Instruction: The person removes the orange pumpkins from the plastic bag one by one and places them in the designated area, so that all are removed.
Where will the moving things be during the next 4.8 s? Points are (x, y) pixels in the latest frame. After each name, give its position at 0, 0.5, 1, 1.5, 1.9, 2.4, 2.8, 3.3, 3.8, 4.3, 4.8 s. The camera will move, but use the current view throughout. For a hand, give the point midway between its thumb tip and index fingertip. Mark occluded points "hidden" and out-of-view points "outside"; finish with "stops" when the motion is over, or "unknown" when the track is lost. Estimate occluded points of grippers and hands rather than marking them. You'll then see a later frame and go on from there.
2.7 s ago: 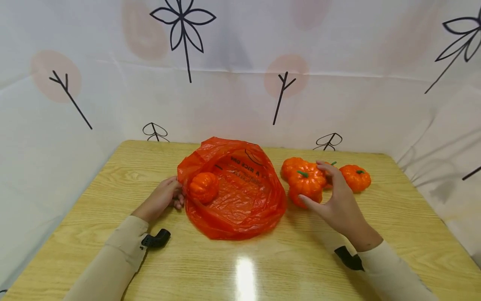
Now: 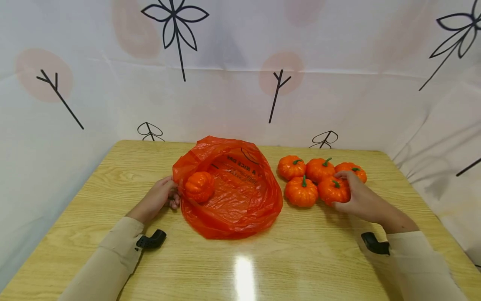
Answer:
right hand: (342, 191) (340, 191) (338, 192) (338, 192) (340, 181) (339, 177) (323, 182) (304, 183) (284, 182) (261, 185) (231, 183)

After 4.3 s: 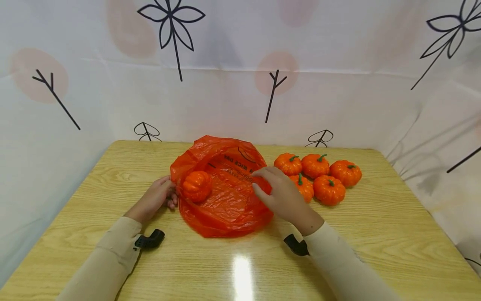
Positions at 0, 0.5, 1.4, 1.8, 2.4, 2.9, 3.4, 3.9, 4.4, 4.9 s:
small orange pumpkin with green stem: (197, 186) (197, 186) (197, 186) (199, 188) (206, 189) (210, 190) (212, 189) (215, 188) (218, 189) (223, 192)
right hand: (258, 183) (229, 182) (197, 182) (202, 187) (214, 194) (219, 195) (223, 194) (225, 195) (227, 195) (235, 198)

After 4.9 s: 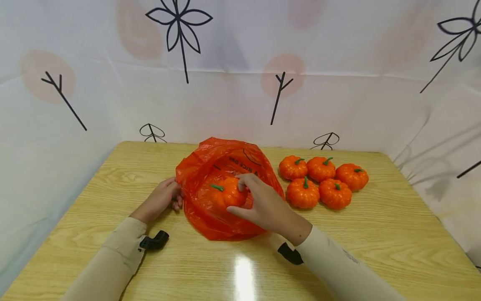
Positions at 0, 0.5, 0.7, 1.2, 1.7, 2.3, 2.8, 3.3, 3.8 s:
small orange pumpkin with green stem: (228, 194) (242, 198) (247, 200) (264, 204) (278, 210) (288, 210) (299, 211) (304, 217) (306, 224)
right hand: (241, 201) (250, 198) (254, 199) (269, 203) (287, 209) (298, 210) (306, 211) (310, 217) (312, 224)

